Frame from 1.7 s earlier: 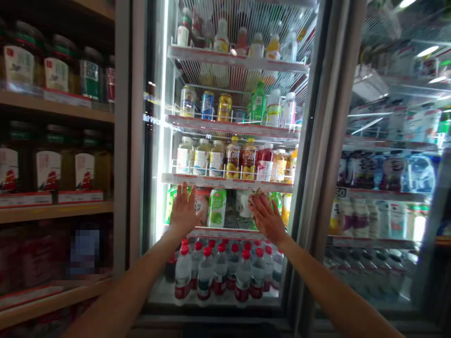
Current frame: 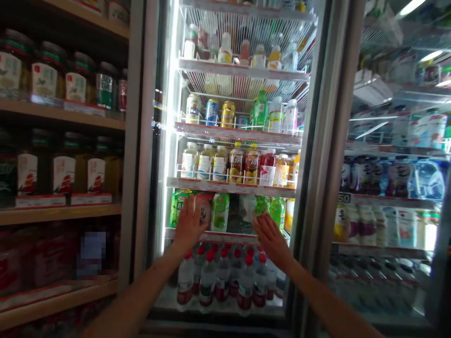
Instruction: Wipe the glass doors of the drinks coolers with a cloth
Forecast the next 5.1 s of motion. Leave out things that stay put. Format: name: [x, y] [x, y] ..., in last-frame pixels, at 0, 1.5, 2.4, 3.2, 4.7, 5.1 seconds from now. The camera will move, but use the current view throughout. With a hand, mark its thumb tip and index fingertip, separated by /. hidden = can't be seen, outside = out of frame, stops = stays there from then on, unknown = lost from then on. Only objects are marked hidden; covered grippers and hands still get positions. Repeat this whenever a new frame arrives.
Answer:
small beige patterned cloth: [261, 221] [250, 219] [216, 197] [189, 199] [182, 182] [202, 177]
left hand: [206, 221]/[200, 199] [205, 248]/[205, 226] [183, 248]/[186, 228] [159, 251]/[159, 229] [151, 235]/[149, 213] [173, 209]/[172, 189]
right hand: [262, 228]/[253, 217] [251, 235]/[242, 224] [215, 217]/[207, 206] [190, 215]/[180, 207] [183, 200]/[173, 192] [201, 193]/[194, 183]

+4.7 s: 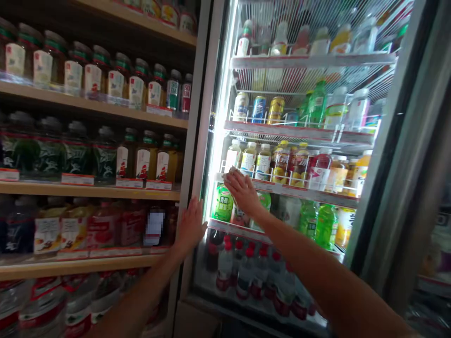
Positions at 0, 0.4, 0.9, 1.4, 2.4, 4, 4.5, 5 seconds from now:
small beige patterned cloth: [232, 177] [252, 174] [277, 185] [354, 171] [300, 164] [272, 167] [249, 159] [272, 169]
left hand: [203, 221]/[202, 201] [223, 202]/[223, 183] [248, 190]/[246, 172] [254, 188]/[246, 169] [242, 180]/[234, 164] [284, 184]/[278, 165] [263, 174]/[255, 158] [273, 181]/[272, 170]
right hand: [232, 194]/[223, 186] [250, 189]/[243, 179] [278, 195]/[270, 183] [343, 187]/[339, 172] [299, 176]/[293, 160] [329, 190]/[334, 174] stops

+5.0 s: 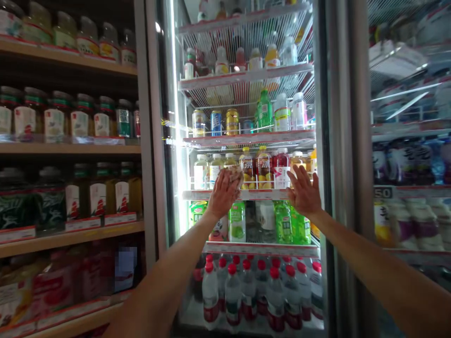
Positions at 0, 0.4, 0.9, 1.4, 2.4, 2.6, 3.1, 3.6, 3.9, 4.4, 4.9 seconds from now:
small beige patterned cloth: [233, 178] [217, 182] [230, 185] [228, 179] [213, 183] [220, 184] [229, 191] [226, 192] [210, 192] [227, 201] [227, 202]
left hand: [235, 189]/[234, 179] [221, 190]/[216, 179] [231, 198]/[231, 186] [231, 190]/[232, 178] [222, 192]/[220, 180] [227, 195]/[225, 184] [231, 203]/[231, 191] [228, 205]/[230, 193] [218, 203]/[215, 192] [230, 212]/[231, 200] [229, 213]/[231, 202]

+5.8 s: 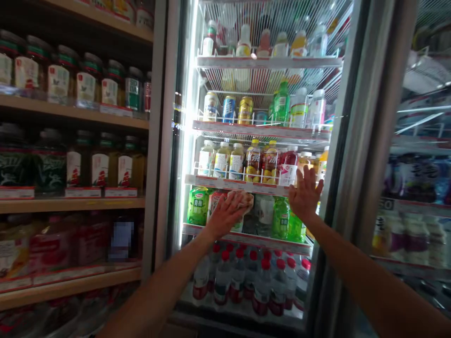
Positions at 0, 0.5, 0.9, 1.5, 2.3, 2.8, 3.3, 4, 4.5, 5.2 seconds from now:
small beige patterned cloth: [241, 202] [232, 202] [229, 207] [196, 204] [217, 216] [214, 203] [213, 169] [234, 182] [305, 180] [264, 200]
left hand: [240, 215]/[246, 205] [233, 218]/[239, 208] [224, 220]/[230, 209] [205, 215]/[205, 202] [216, 229]/[223, 219] [219, 212]/[221, 200] [225, 181]/[220, 169] [235, 203]/[225, 179] [228, 207]/[221, 184] [226, 205]/[220, 185]
right hand: [290, 185]/[297, 169] [290, 186]/[297, 169] [269, 206]/[266, 191] [269, 207]/[266, 191] [269, 207]/[266, 192] [269, 207]/[266, 193] [271, 210]/[269, 194] [229, 197]/[226, 181] [292, 192]/[297, 177] [263, 212]/[258, 198]

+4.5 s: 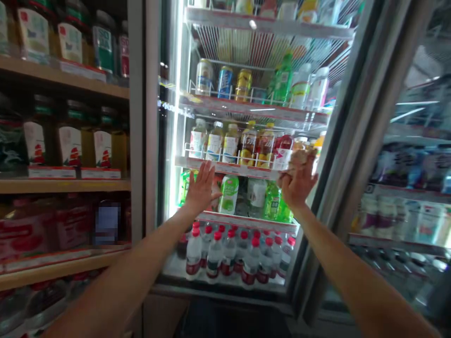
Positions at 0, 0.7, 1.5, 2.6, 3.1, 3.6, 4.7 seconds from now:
small beige patterned cloth: [299, 164] [258, 183] [286, 211] [258, 217] [238, 221] [244, 210] [206, 212]
left hand: [220, 191]/[214, 167] [219, 188]/[213, 167] [220, 211]/[218, 192] [214, 221]/[216, 201] [214, 221]/[216, 201] [210, 221]/[213, 203] [183, 211]/[175, 193]
right hand: [286, 176]/[292, 161] [256, 195]/[252, 182] [279, 220]/[279, 205] [257, 231]/[253, 218] [239, 236]/[232, 227] [243, 224]/[237, 215] [211, 220]/[201, 214]

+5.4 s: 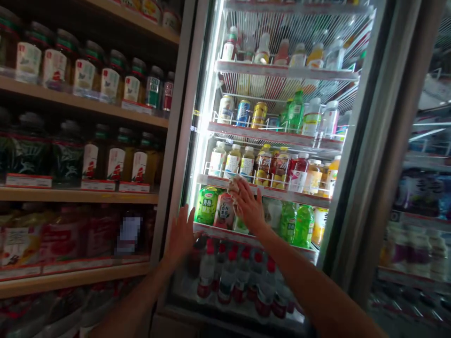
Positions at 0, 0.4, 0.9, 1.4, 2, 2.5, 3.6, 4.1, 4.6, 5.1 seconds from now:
small beige patterned cloth: [236, 188] [245, 187] [266, 183] [284, 202] [335, 173] [332, 144] [285, 78] [270, 43] [261, 20] [252, 12]
left hand: [199, 228]/[194, 210] [206, 224]/[202, 204] [228, 214]/[224, 194] [236, 214]/[233, 192] [235, 202]/[232, 185] [252, 151]/[249, 137] [241, 77]/[231, 64] [232, 50]/[225, 35] [228, 46]/[222, 28] [219, 47]/[218, 23]
right hand: [235, 208]/[230, 197] [244, 205]/[238, 194] [265, 202]/[260, 190] [286, 212]/[279, 201] [326, 181]/[326, 167] [323, 150]/[328, 135] [280, 92]/[283, 70] [269, 61]/[268, 35] [256, 40]/[256, 10] [245, 30]/[244, 9]

